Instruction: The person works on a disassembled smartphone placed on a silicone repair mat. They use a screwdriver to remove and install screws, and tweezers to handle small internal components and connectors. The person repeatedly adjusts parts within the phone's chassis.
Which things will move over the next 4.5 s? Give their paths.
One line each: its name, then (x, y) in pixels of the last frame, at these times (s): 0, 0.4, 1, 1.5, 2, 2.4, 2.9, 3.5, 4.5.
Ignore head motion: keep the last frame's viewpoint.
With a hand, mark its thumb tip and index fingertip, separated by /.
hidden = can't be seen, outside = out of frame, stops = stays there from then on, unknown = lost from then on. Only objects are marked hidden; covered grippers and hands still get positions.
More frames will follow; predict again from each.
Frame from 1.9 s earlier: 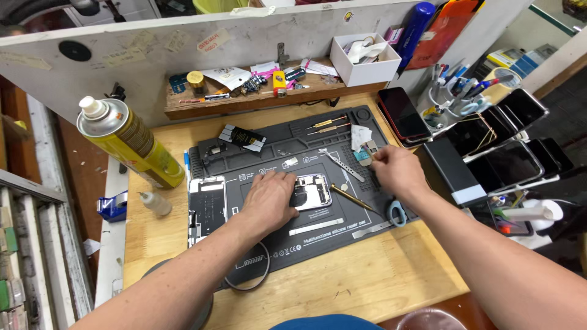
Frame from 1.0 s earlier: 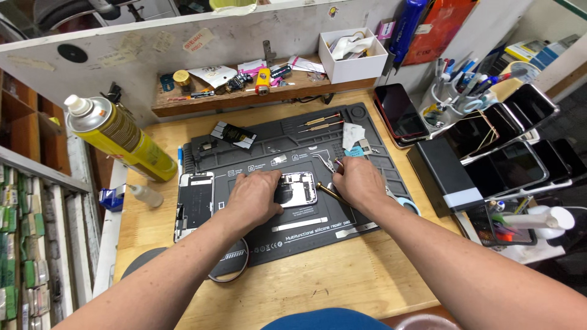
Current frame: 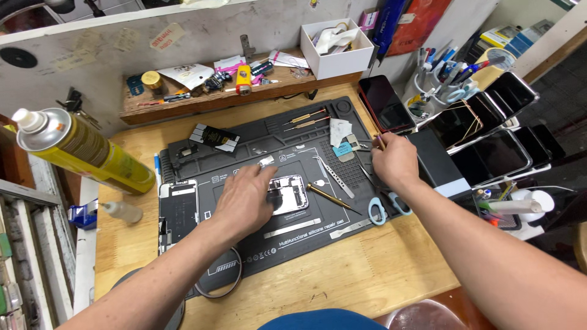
left hand: (266, 205)/(272, 166) (320, 176)/(318, 166) (359, 167)/(357, 155) (359, 157)/(356, 150) (363, 139)/(363, 138) (360, 137)/(360, 138) (357, 136)/(360, 141) (360, 139)/(360, 141) (310, 154)/(306, 155)
right hand: (373, 147)/(376, 142) (372, 148)/(374, 146) (370, 149)/(374, 147) (374, 145)/(376, 148) (368, 137)/(368, 139) (365, 138)/(365, 141) (367, 139)/(366, 142) (368, 141)/(367, 142) (364, 146)/(364, 148)

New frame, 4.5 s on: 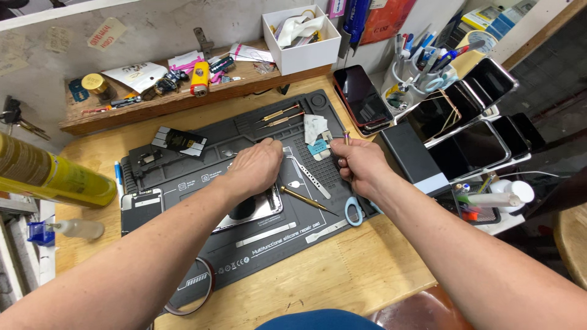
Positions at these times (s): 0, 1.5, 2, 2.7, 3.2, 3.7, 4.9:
gold screwdriver with purple cap: (347, 140) (313, 145) (299, 152) (288, 155) (282, 160) (275, 164) (275, 157)
small silver bracket: hidden (291, 150) (280, 159) (269, 167) (268, 174) (258, 176) (212, 183)
left hand: (276, 156)/(273, 157) (285, 148)/(289, 148) (277, 153)/(279, 155) (270, 161)/(270, 162) (269, 168)/(269, 171) (259, 172)/(260, 176) (212, 179)/(216, 181)
right hand: (333, 144)/(334, 146) (301, 152)/(298, 149) (287, 157)/(286, 161) (278, 163)/(279, 165) (275, 169)/(278, 174) (266, 170)/(271, 179) (272, 164)/(275, 160)

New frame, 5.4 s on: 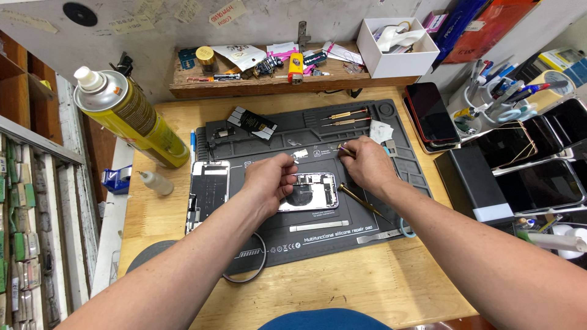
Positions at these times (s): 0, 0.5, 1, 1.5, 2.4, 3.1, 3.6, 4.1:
gold screwdriver with purple cap: (347, 151) (350, 153) (377, 174) (395, 175) (397, 174) (406, 175) (422, 179) (428, 168)
small silver bracket: (296, 162) (304, 165) (337, 167) (366, 170) (384, 178) (394, 176) (412, 183) (418, 171)
left hand: (290, 160)/(292, 163) (297, 160)/(298, 164) (328, 163)/(331, 166) (355, 168)/(359, 167) (370, 178)/(371, 174) (381, 178)/(383, 182) (393, 176)/(395, 179) (402, 172)/(399, 175)
right hand: (342, 158)/(341, 154) (347, 159)/(346, 150) (370, 177)/(374, 169) (380, 175)/(379, 174) (384, 175)/(378, 178) (393, 177)/(395, 191) (411, 179)/(408, 191) (415, 167)/(411, 179)

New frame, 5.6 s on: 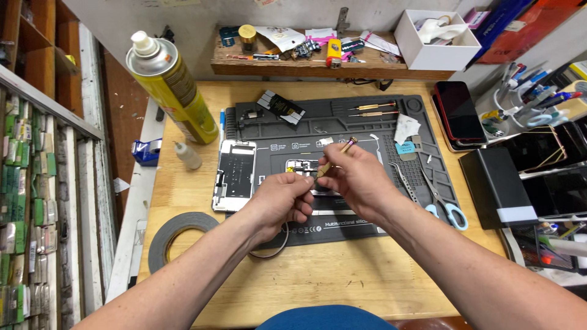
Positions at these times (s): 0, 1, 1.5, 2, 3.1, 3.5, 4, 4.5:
gold screwdriver with purple cap: (336, 158) (354, 177) (353, 174) (348, 124) (310, 121) (325, 128) (339, 131) (341, 131)
left hand: (311, 179)/(312, 190) (307, 210)/(307, 153) (308, 202)/(303, 153) (299, 174)/(289, 157) (272, 157)/(268, 155) (296, 144)/(289, 144) (304, 147)/(299, 149) (306, 148)/(301, 151)
right hand: (330, 146)/(326, 152) (348, 202)/(352, 146) (348, 197)/(351, 142) (360, 105)/(348, 120) (307, 114)/(319, 107) (327, 118)/(336, 111) (339, 121)/(349, 112) (340, 121)/(349, 110)

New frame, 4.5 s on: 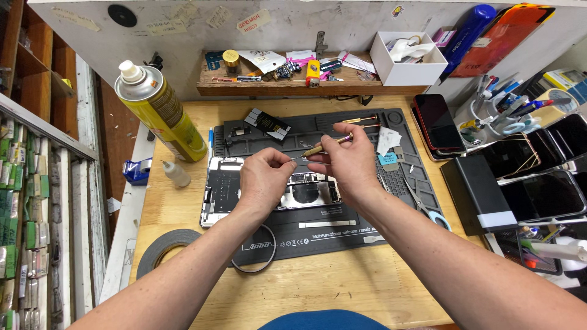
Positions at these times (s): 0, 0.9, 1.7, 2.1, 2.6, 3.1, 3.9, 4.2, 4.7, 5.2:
gold screwdriver with purple cap: (326, 147) (327, 147) (340, 153) (338, 157) (330, 159) stops
left hand: (293, 164)/(288, 166) (296, 165)/(290, 168) (312, 198)/(302, 169) (312, 208)/(308, 181) stops
right hand: (324, 137)/(333, 126) (325, 140)/(334, 126) (338, 146)/(345, 128) (336, 152)/(342, 135) (329, 154)/(334, 136) (330, 155)/(333, 138) (326, 157)/(331, 140) stops

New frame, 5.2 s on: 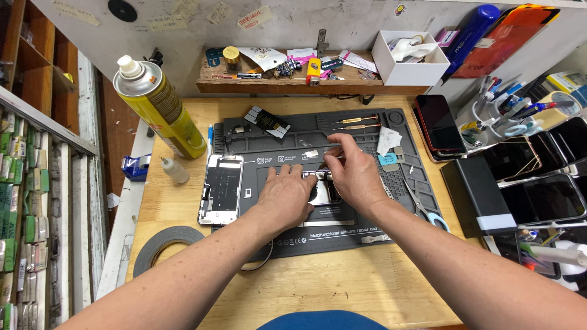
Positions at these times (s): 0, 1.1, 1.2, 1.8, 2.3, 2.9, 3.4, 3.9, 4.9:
gold screwdriver with purple cap: (327, 161) (320, 161) (320, 161) hidden hidden hidden hidden hidden (321, 139)
right hand: (326, 157)/(330, 140) (317, 163)/(321, 149) (316, 164)/(321, 150) (313, 159)/(314, 140) (318, 160)/(313, 139) (322, 158)/(321, 142) (320, 160)/(315, 144) (313, 160)/(315, 140) (318, 136)/(323, 127)

